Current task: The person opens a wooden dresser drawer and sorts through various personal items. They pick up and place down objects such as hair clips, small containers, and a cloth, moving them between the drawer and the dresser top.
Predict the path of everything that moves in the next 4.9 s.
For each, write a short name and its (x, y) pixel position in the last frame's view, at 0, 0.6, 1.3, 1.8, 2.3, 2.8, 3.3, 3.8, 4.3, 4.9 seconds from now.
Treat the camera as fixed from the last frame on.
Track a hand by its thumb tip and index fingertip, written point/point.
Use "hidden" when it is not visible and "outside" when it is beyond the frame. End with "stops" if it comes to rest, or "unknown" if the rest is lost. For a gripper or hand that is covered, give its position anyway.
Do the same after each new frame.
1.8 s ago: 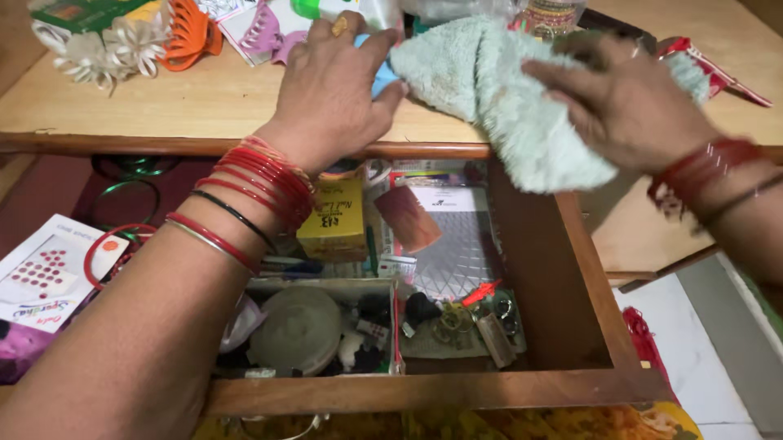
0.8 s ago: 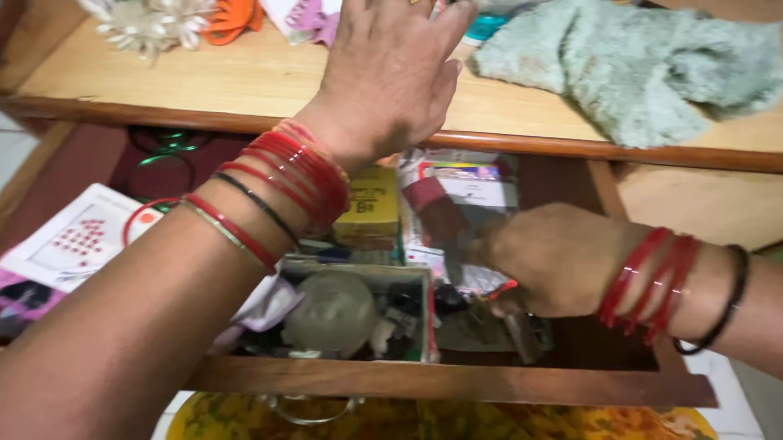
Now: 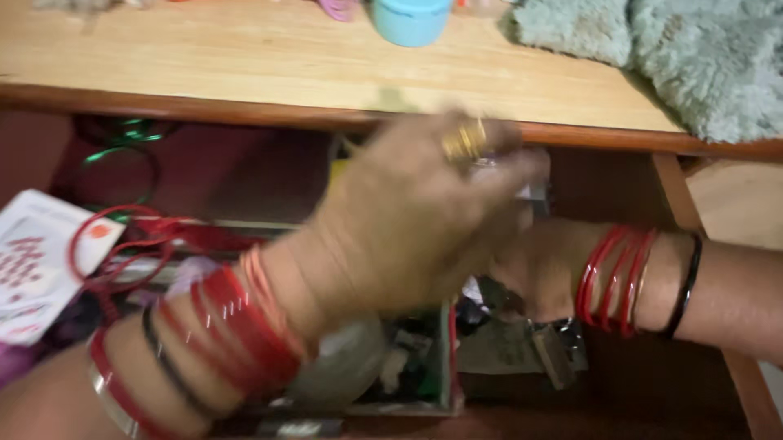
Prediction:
pale pink lipstick tube: (553, 356) (553, 356) (553, 356) (553, 356) (539, 323) (520, 279) (494, 219) (500, 150) (512, 166) (510, 189)
left hand: (502, 215)/(517, 167) (482, 296)/(474, 279) (490, 339)/(472, 329) (484, 333)/(472, 328) (471, 338)/(479, 328) (486, 351)/(470, 298) (493, 259)/(499, 221) (474, 181)/(510, 120) (479, 170)/(520, 111) (488, 177)/(541, 117)
right hand: (521, 303)/(482, 278) (575, 307)/(542, 305) (558, 316)/(523, 305) (563, 349)/(533, 350) (588, 374)/(568, 366) (570, 328)/(544, 311) (531, 259)/(530, 220) (498, 186)/(521, 109) (511, 190)/(544, 151) (511, 209)/(545, 162)

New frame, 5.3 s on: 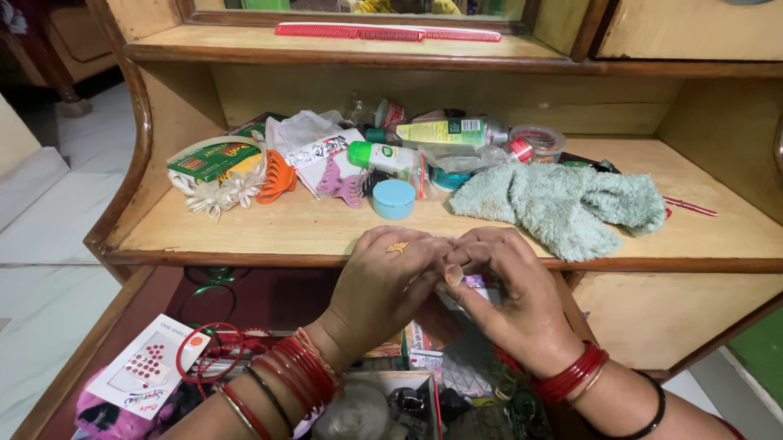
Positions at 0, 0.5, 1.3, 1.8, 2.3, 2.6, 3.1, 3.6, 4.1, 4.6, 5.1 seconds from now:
pale pink lipstick tube: (453, 274) (436, 240) (368, 214) (352, 215) (349, 209) (357, 216) (359, 223) stops
small bright red hair clip: (512, 358) (512, 358) (512, 358) (512, 358) (512, 358) (512, 358) (512, 358) (512, 358) (508, 352) (420, 240) (394, 222)
left hand: (439, 272)/(445, 255) (421, 261)/(424, 224) (349, 224)/(359, 206) (340, 220)/(345, 215) (341, 218)/(339, 209) (361, 224)/(360, 209) (476, 330)/(480, 322) (533, 335)/(539, 332) (489, 336)/(501, 331) (407, 242)/(401, 239) (377, 229)/(382, 222)
right hand: (452, 284)/(458, 262) (431, 256)/(444, 228) (366, 218)/(372, 208) (359, 222)/(361, 211) (365, 221)/(359, 202) (386, 221)/(381, 213) (383, 226)/(382, 219) (388, 225)/(390, 219) (387, 228)/(394, 221) (424, 196)/(424, 215) (415, 225)/(415, 223)

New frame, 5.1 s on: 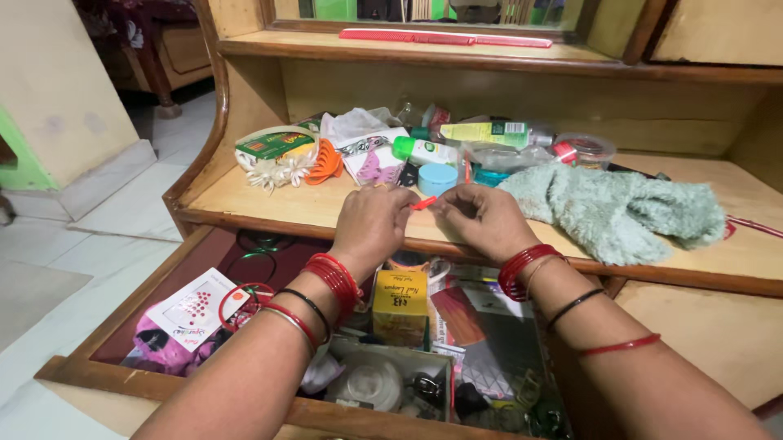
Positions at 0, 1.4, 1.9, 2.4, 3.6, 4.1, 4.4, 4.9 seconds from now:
small bright red hair clip: (425, 203) (474, 200) stops
left hand: (408, 209)/(414, 204) (396, 211)/(378, 189) (396, 210)/(380, 189) (398, 209)/(379, 194) (410, 212)/(382, 198) (405, 212)/(382, 199) (416, 218)/(390, 199) (418, 224)/(393, 201)
right hand: (444, 208)/(445, 208) (479, 216)/(485, 194) (489, 216)/(496, 203) (478, 221)/(488, 201) (426, 240)/(442, 204) (459, 211)/(456, 208) (443, 234)/(445, 211) (453, 290)/(475, 289)

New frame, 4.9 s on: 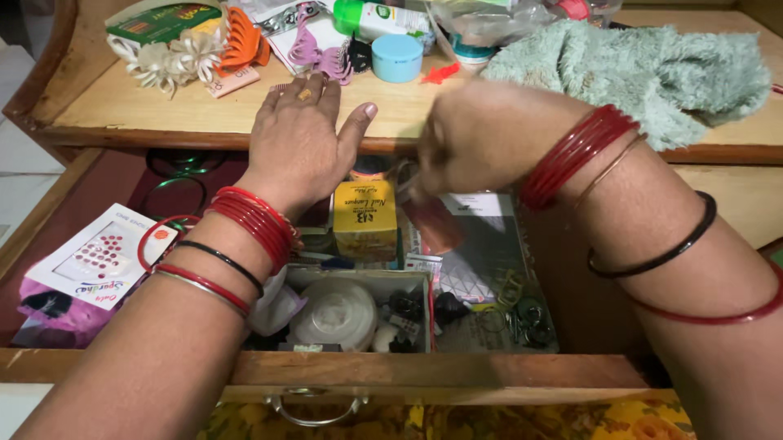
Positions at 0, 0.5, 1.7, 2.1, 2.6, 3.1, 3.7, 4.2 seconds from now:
small white plastic packet: (423, 266) hidden hidden (368, 175) (360, 108) stops
left hand: (367, 110)/(331, 80) (368, 112)/(332, 81) (370, 126)/(355, 114) (383, 104)/(385, 131) (370, 137)/(390, 95) (353, 154)/(368, 110) (359, 131)/(368, 89) (355, 127)/(370, 83)
right hand: (418, 198)/(446, 192) (427, 269)/(407, 237) (432, 268)/(418, 254) (405, 172)/(402, 160) (386, 100)/(369, 91) (371, 108)/(355, 79) (377, 94)/(370, 103) (382, 87)/(372, 99)

